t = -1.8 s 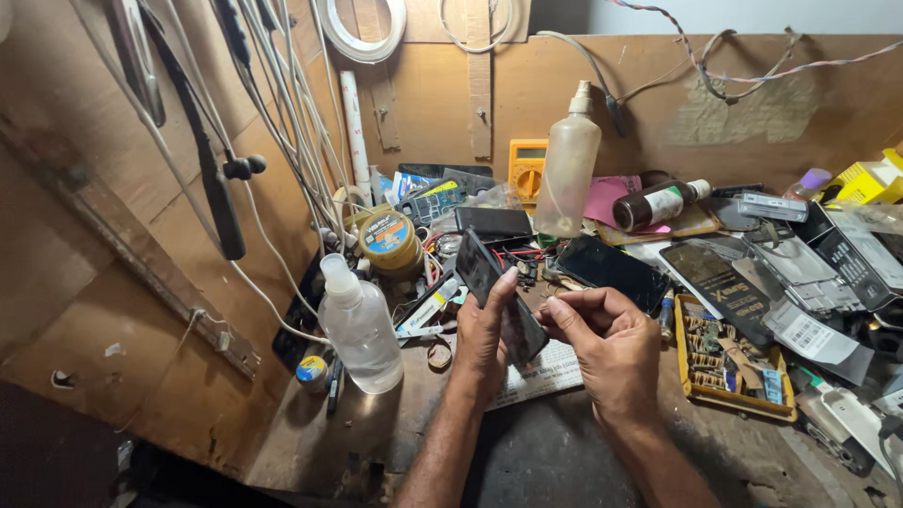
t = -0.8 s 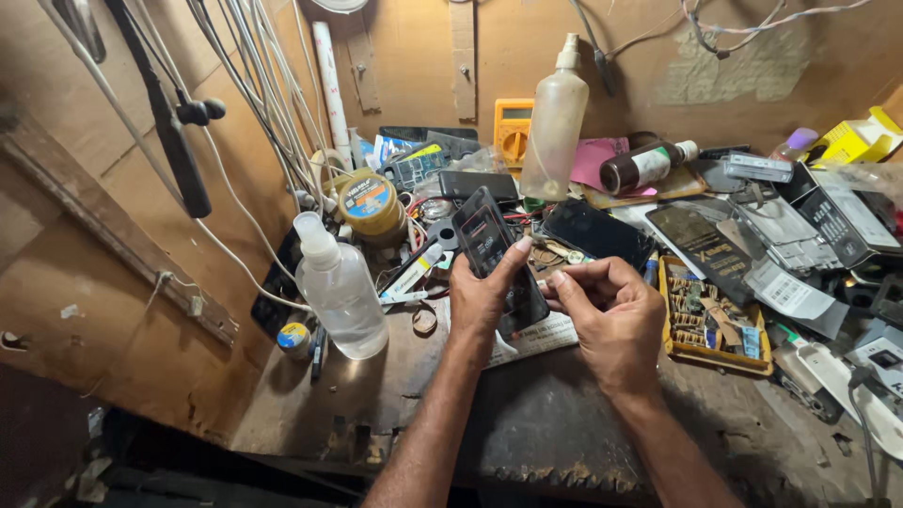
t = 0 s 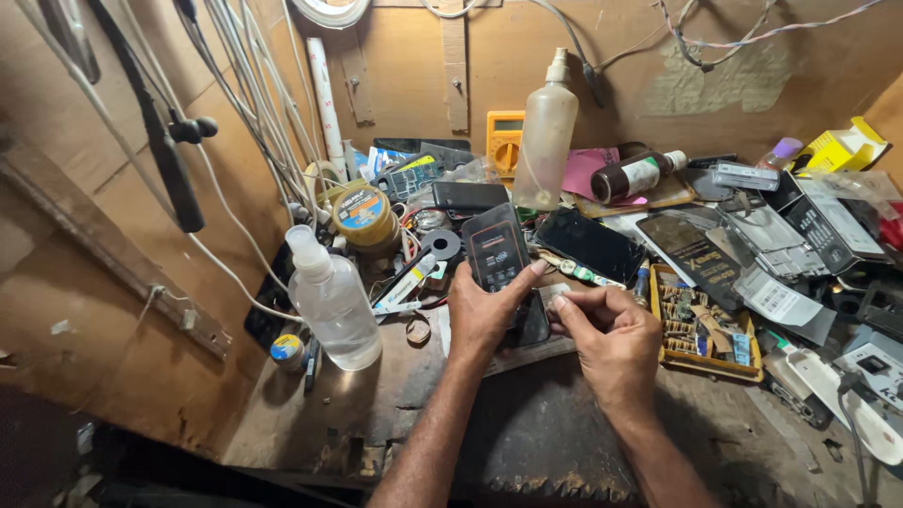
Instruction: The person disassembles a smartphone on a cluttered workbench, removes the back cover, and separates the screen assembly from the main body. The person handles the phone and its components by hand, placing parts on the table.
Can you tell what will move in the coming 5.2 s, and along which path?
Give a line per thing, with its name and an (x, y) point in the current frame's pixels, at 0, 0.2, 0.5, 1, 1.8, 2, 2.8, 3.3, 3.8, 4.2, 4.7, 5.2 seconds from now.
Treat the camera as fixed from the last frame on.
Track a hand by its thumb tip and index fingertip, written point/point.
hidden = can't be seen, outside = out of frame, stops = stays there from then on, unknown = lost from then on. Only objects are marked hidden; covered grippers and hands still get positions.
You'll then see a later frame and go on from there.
black smartphone: (504, 271) (511, 276) (517, 279) (516, 276) (520, 282) (520, 282) (516, 280) (496, 272) (496, 283) stops
small thin metal pry blade: (555, 295) (557, 296) (563, 304) (615, 325) hidden hidden hidden hidden hidden hidden hidden hidden
left hand: (539, 263)/(504, 260) (546, 275)/(507, 265) (557, 281)/(508, 267) (555, 278)/(500, 265) (558, 284)/(502, 272) (559, 286)/(509, 271) (552, 279)/(518, 268) (513, 260)/(513, 262) (510, 261)/(510, 263) (515, 262)/(510, 263) (518, 267)/(511, 266) (494, 255)/(505, 267)
right hand: (560, 300)/(562, 295) (563, 311)/(567, 309) (572, 313)/(577, 308) (624, 327)/(631, 317) (557, 334)/(569, 344) (564, 332)/(575, 338) (628, 349)/(636, 370) (620, 328)/(624, 331) (544, 334)/(543, 327) (542, 336)/(543, 323) (540, 339)/(540, 333) (537, 331)/(538, 324)

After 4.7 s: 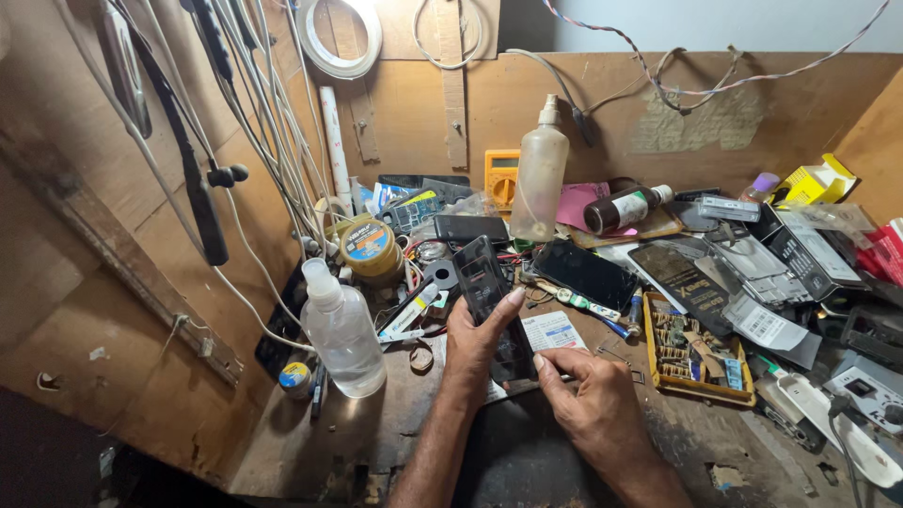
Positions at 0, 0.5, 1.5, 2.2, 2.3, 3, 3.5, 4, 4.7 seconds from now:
black smartphone: (495, 310) (494, 312) (497, 312) (482, 308) (484, 309) (497, 309) (505, 304) (519, 286) (523, 300)
left hand: (517, 296)/(510, 295) (493, 285)/(504, 296) (500, 286)/(505, 301) (485, 292)/(490, 287) (491, 296)/(492, 289) (525, 296)/(502, 296) (538, 297)/(503, 289) (542, 316)/(505, 296) (563, 308)/(536, 327)
right hand: (539, 366)/(539, 360) (537, 357)/(537, 351) (531, 344)/(529, 332) (579, 381)/(577, 370) (589, 385)/(591, 375) (617, 387)/(622, 380) (628, 382)/(634, 373) (490, 330)/(493, 315) (418, 310)/(402, 308)

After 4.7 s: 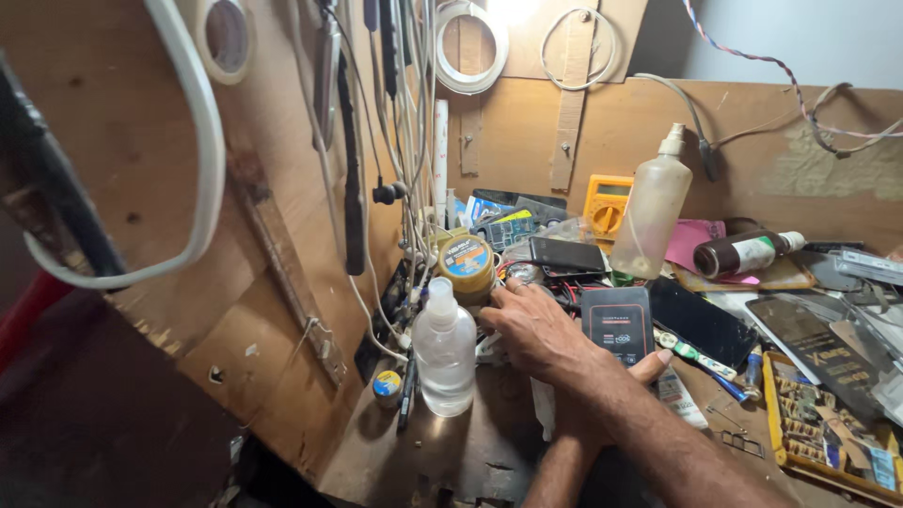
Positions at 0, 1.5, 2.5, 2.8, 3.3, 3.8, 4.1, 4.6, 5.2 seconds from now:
black smartphone: (619, 339) (681, 335) (628, 334) (607, 330) (592, 332) (599, 333) (604, 333) (609, 334) (613, 334)
white glue tube with yellow and blue label: hidden (767, 316) (739, 405) (713, 400) hidden hidden hidden hidden hidden
left hand: (668, 355)/(629, 369) (675, 396)/(635, 321) (620, 307)/(612, 304) (611, 302)/(589, 300) (586, 305)/(584, 312) (595, 308)/(587, 312) (606, 309)/(591, 309) (622, 312)/(598, 305) (632, 314)/(600, 304)
right hand: (506, 332)/(490, 328) (720, 347)/(718, 332) (682, 387)/(691, 367) (719, 388)/(690, 394) (679, 388)/(677, 366) (677, 378)/(675, 359) (677, 383)/(673, 361) (683, 381)/(677, 363) (684, 385)/(684, 367)

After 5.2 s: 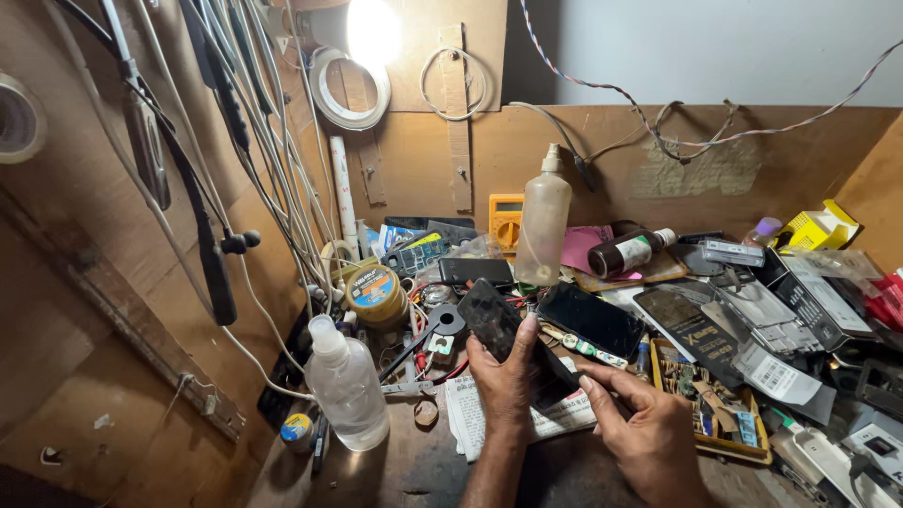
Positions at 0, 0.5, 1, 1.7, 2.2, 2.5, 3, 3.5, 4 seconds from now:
left hand: (529, 322)/(505, 316) (528, 317)/(508, 311) (493, 319)/(499, 334) (500, 318)/(520, 326) (498, 317)/(529, 318) (504, 315)/(521, 325) (517, 318)/(515, 327) (531, 322)/(526, 324) (535, 324)/(526, 320)
right hand: (581, 382)/(582, 365) (601, 384)/(604, 367) (593, 377)/(597, 363) (554, 390)/(547, 371) (548, 389)/(542, 368) (553, 390)/(551, 366) (570, 401)/(568, 377) stops

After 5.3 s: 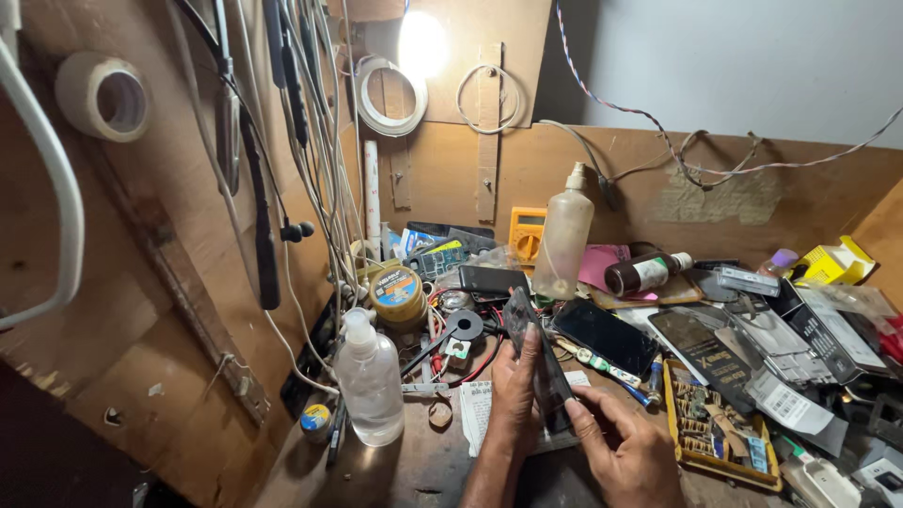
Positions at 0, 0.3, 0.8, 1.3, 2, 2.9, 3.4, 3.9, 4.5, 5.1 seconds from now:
black smartphone: (540, 360) (551, 358) (536, 383) (550, 375) (547, 366) (546, 378) stops
small thin metal pry blade: hidden hidden hidden hidden (563, 331) (522, 329) stops
left hand: (529, 329)/(539, 340) (518, 332)/(541, 327) (474, 329)/(510, 303) (492, 318)/(515, 321) (493, 285)/(521, 312) (493, 294)/(516, 314) (505, 300)/(520, 317) stops
right hand: (574, 405)/(578, 385) (586, 397)/(586, 378) (604, 423)/(604, 418) (629, 431)/(651, 426) (579, 351)/(577, 339) (529, 332)/(533, 323) (528, 333)/(532, 323) stops

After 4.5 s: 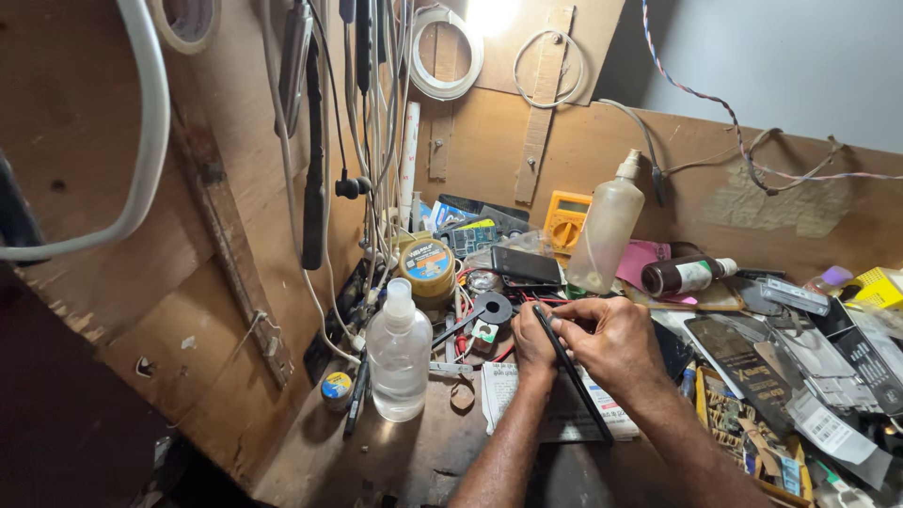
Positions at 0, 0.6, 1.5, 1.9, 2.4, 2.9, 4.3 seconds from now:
small thin metal pry blade: (552, 319) (556, 318) (555, 325) (561, 327) (556, 336) (567, 338) (589, 374)
right hand: (558, 323)/(552, 310) (562, 322)/(558, 311) (561, 332)/(559, 317) (567, 331)/(561, 331) (562, 345)/(562, 326) (575, 347)/(571, 338) (594, 382)/(591, 374)

